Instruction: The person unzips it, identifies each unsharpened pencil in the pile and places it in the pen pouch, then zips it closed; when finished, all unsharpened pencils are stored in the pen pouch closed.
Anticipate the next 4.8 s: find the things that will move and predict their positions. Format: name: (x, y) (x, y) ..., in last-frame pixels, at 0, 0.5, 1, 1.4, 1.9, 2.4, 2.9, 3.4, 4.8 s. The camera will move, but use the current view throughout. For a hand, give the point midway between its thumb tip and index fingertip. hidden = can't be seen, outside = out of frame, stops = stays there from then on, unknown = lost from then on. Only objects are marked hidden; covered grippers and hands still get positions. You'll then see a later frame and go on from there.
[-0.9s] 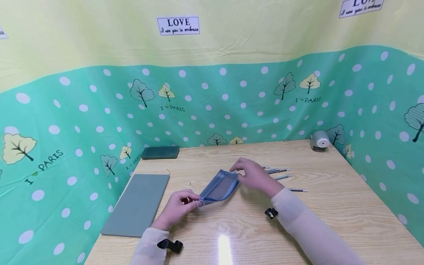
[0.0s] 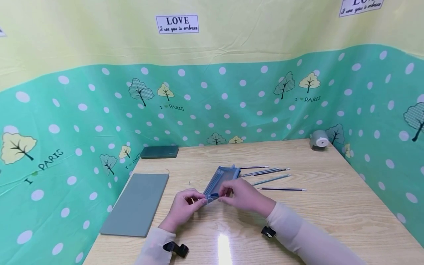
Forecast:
blue mesh pen pouch: (222, 183) (223, 182) (224, 183) (224, 182) (224, 182) (223, 182) (218, 184) (210, 188) (215, 190)
left hand: (203, 201) (207, 204) (208, 205) (208, 204) (208, 204) (207, 204) (202, 203) (183, 194) (180, 187)
right hand: (217, 201) (215, 204) (217, 205) (215, 208) (215, 209) (213, 204) (217, 197) (225, 187) (251, 181)

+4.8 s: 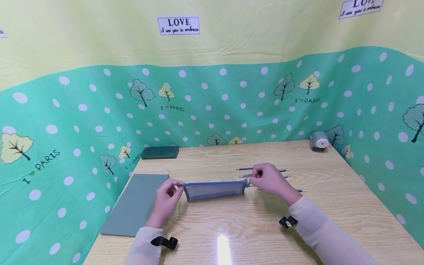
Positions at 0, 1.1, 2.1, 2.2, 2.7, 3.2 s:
blue mesh pen pouch: (215, 190) (214, 192) (213, 202) stops
left hand: (180, 187) (178, 194) (177, 216) (178, 217) (179, 220) (179, 221)
right hand: (252, 182) (248, 189) (248, 218) (248, 219) (248, 222) (248, 224)

